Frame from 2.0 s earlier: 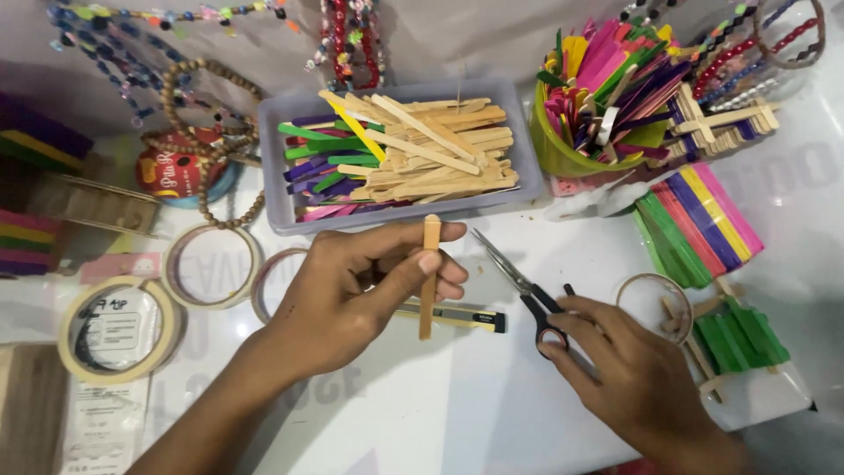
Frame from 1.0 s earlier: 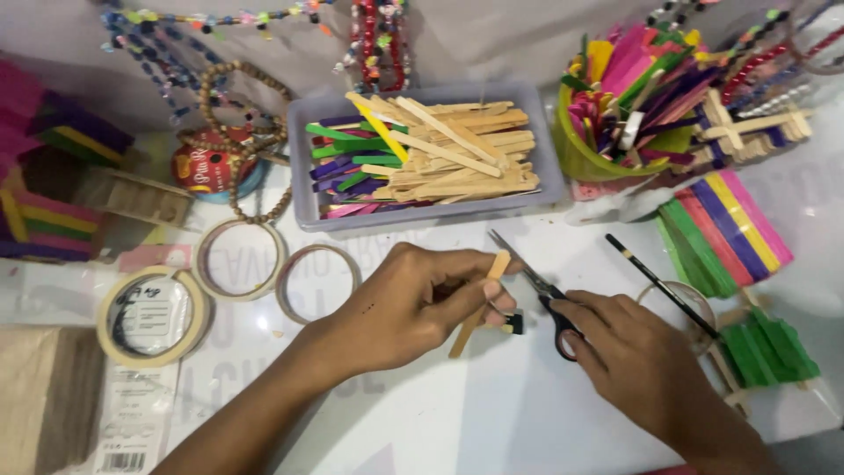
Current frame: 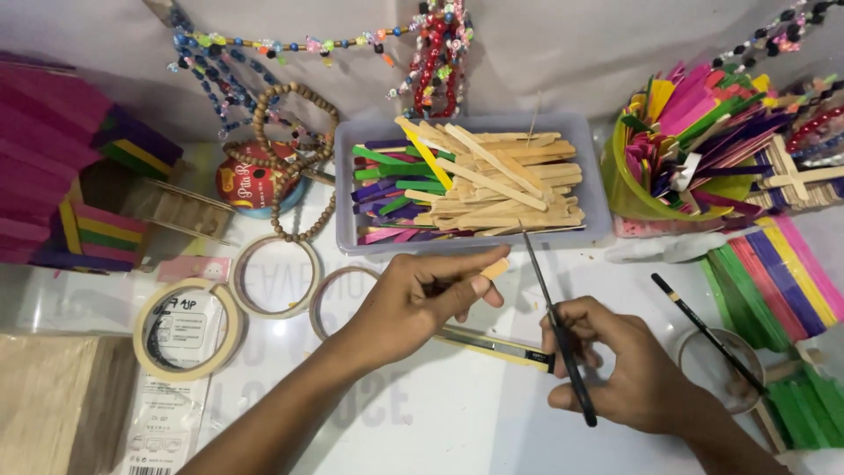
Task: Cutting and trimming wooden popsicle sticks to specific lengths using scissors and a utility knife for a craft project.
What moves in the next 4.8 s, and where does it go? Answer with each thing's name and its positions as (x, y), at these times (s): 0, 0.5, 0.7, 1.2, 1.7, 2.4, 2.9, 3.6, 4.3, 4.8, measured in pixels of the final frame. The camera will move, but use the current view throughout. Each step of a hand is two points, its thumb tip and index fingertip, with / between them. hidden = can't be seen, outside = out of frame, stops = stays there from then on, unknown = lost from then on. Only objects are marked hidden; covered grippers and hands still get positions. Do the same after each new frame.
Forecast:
black and red scissors: (557, 327) (583, 325) (567, 335) (687, 314) (624, 297) (619, 291) (613, 292) (598, 308) (601, 304) (605, 298)
wooden popsicle stick: (477, 281) (491, 295) (501, 299) (546, 285) (542, 297) stops
left hand: (487, 282)/(507, 247) (502, 293)/(514, 283) (508, 299)/(521, 287) (560, 285)/(575, 280) (551, 299)/(565, 307) (548, 298)/(570, 303) (545, 293)/(570, 298) (551, 293)/(569, 298) (551, 294)/(568, 292) (544, 295)/(569, 290)
right hand: (548, 400)/(545, 331) (557, 401)/(552, 325) (552, 410)/(534, 332) (602, 405)/(552, 311) (601, 413)/(549, 329) (601, 412)/(548, 332) (597, 403)/(547, 326) (572, 405)/(546, 326) (570, 398)/(548, 324) (575, 397)/(546, 322)

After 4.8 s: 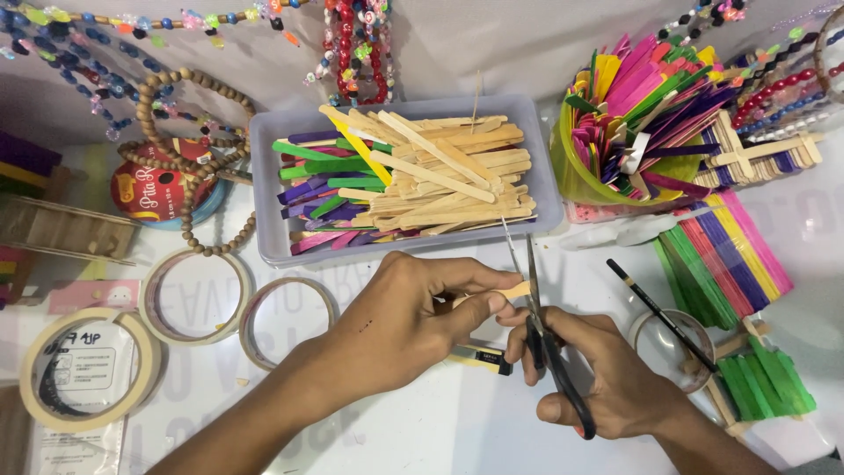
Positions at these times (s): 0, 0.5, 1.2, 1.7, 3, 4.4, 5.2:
black and red scissors: (541, 327) (540, 328) (539, 329) (543, 331) (542, 337) (569, 323) (597, 315)
wooden popsicle stick: (491, 297) (490, 298) (490, 299) (494, 301) (490, 310) (499, 310) (520, 352)
left hand: (494, 299)/(520, 290) (497, 299)/(521, 288) (495, 301)/(522, 286) (504, 302)/(528, 284) (499, 311)/(524, 304) (501, 290)/(502, 272) (517, 356)/(509, 371)
right hand: (531, 404)/(502, 322) (529, 401)/(501, 319) (526, 404)/(502, 321) (525, 407)/(509, 329) (523, 422)/(514, 348) (503, 359)/(530, 339) (534, 359)/(561, 340)

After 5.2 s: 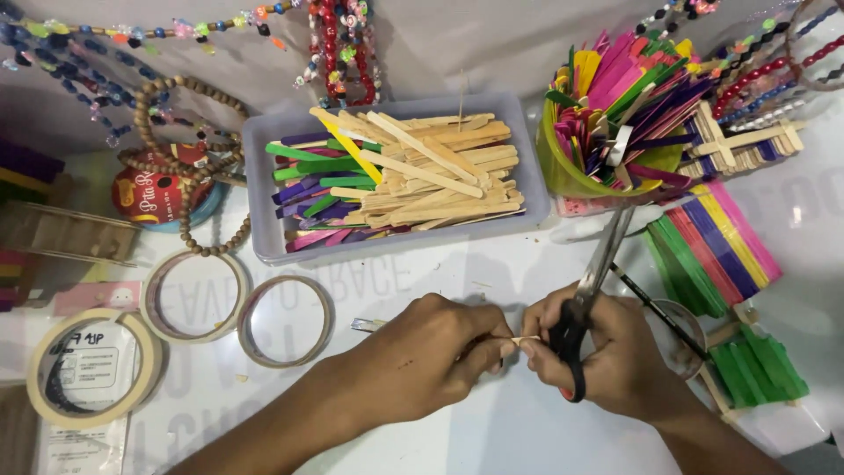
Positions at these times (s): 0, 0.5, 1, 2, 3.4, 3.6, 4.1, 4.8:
black and red scissors: (583, 303) (562, 336) (549, 341) (542, 333) (548, 331) (577, 335) (532, 309) (522, 302)
wooden popsicle stick: (508, 342) (491, 313) (493, 307) (488, 300) (492, 310) (484, 299) (384, 236) (343, 387)
wooden popsicle stick: hidden hidden hidden hidden hidden hidden (414, 241) (348, 391)
left hand: (503, 345)/(497, 359) (496, 316)/(504, 331) (497, 310)/(511, 325) (490, 307)/(516, 293) (486, 313)/(511, 306) (491, 305)/(500, 290) (400, 186)/(390, 193) (346, 387)/(333, 387)
right hand: (523, 349)/(549, 329) (518, 393)/(533, 343) (521, 420)/(524, 356) (520, 412)/(516, 351) (509, 412)/(528, 353) (532, 414)/(536, 340) (557, 368)/(534, 299) (567, 354)/(535, 300)

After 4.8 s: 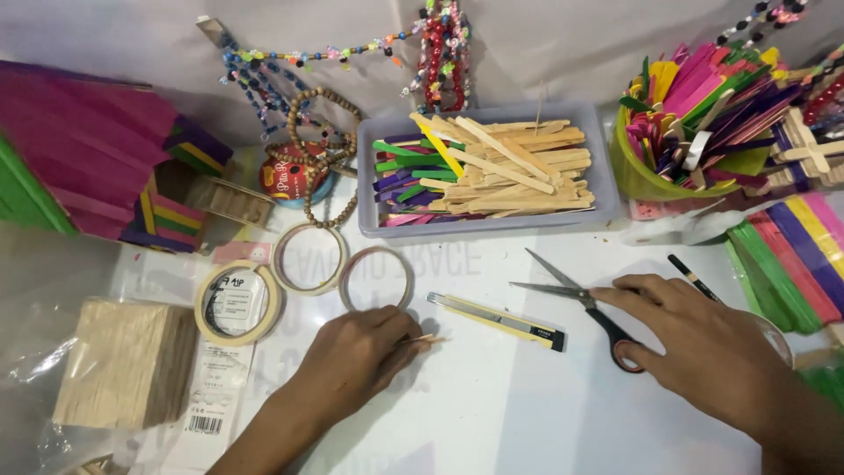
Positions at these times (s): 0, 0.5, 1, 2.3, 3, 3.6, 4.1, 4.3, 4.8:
wooden popsicle stick: (415, 343) (376, 297) (367, 285) (469, 181) (562, 250) (568, 248) (574, 243) (575, 247) (571, 251)
wooden popsicle stick: (422, 339) (382, 293) (377, 285) (349, 279) stops
pale wooden popsicle stick: hidden hidden hidden (519, 159) (571, 243) (582, 240) (578, 238) (575, 242) (572, 248)
left hand: (418, 343)/(407, 342) (377, 301)/(361, 304) (376, 297)/(360, 287) (464, 135)/(468, 133) (562, 216)/(573, 201) (559, 214)/(574, 197) (550, 204)/(569, 187) (556, 213)/(571, 198) (563, 228)/(562, 222)
right hand: (626, 348)/(597, 296) (604, 340)/(600, 282) (603, 338)/(599, 284) (531, 176)/(524, 166) (573, 284)/(578, 249) (591, 280)/(595, 250) (588, 272)/(587, 246) (584, 273)/(584, 252) (587, 276)/(570, 267)

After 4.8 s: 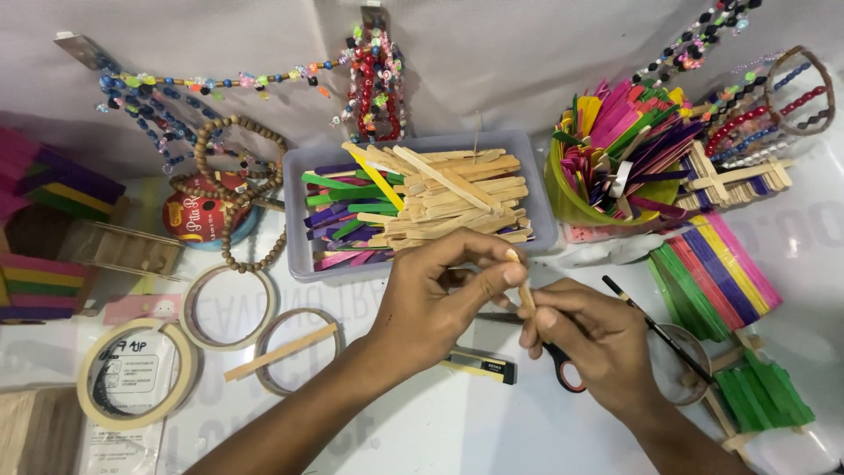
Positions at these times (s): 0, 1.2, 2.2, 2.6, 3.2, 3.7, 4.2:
wooden popsicle stick: (525, 293) (526, 312) (520, 305) (520, 302) (520, 297) (521, 307) (520, 321)
pale wooden popsicle stick: (525, 289) (526, 308) (520, 301) (520, 298) (520, 294) (521, 304) (520, 318)
left hand: (517, 273)/(515, 265) (524, 300)/(533, 286) (513, 273)/(531, 263) (513, 263)/(536, 277) (512, 259)/(535, 257) (510, 272)/(529, 265) (508, 290)/(529, 292)
right hand: (541, 315)/(522, 305) (530, 334)/(530, 320) (523, 338)/(527, 315) (522, 335)/(530, 318) (523, 331)/(527, 310) (524, 339)/(533, 319) (524, 354)/(529, 330)

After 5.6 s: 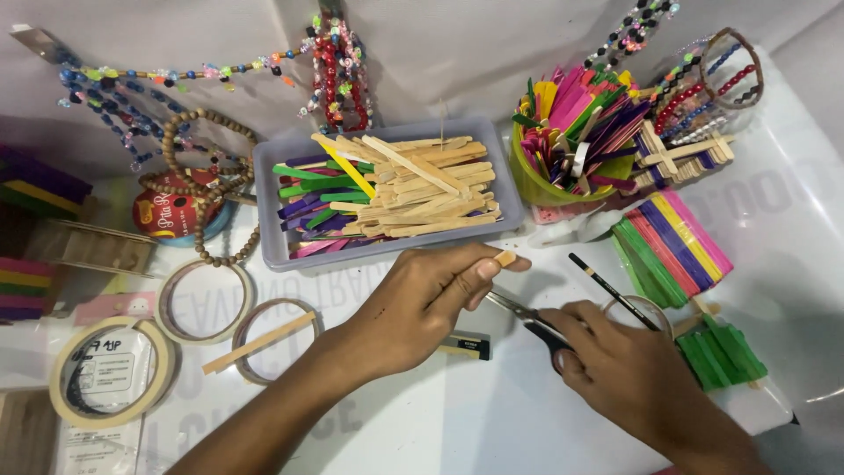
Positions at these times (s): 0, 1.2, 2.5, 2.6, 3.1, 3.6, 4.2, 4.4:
black and red scissors: (530, 318) (547, 341) (540, 342) (541, 343) (538, 336) (610, 317) (595, 280) (688, 269)
wooden popsicle stick: (481, 273) (503, 307) (500, 303) (499, 302) (496, 301) (498, 276) (487, 263) (521, 255)
pale wooden popsicle stick: (485, 270) (508, 306) (504, 302) (503, 300) (501, 300) (502, 273) (487, 263) (521, 255)
left hand: (490, 265)/(523, 263) (495, 309)/(499, 337) (483, 311)/(485, 333) (481, 309)/(483, 333) (496, 299)/(481, 332) (504, 273)/(521, 288) (464, 239)/(480, 242) (476, 240)/(503, 252)
right hand: (570, 348)/(542, 315) (540, 413)/(520, 332) (526, 398)/(510, 334) (545, 407)/(510, 332) (520, 395)/(512, 331) (534, 354)/(564, 328) (511, 308)/(548, 290) (579, 282)/(634, 269)

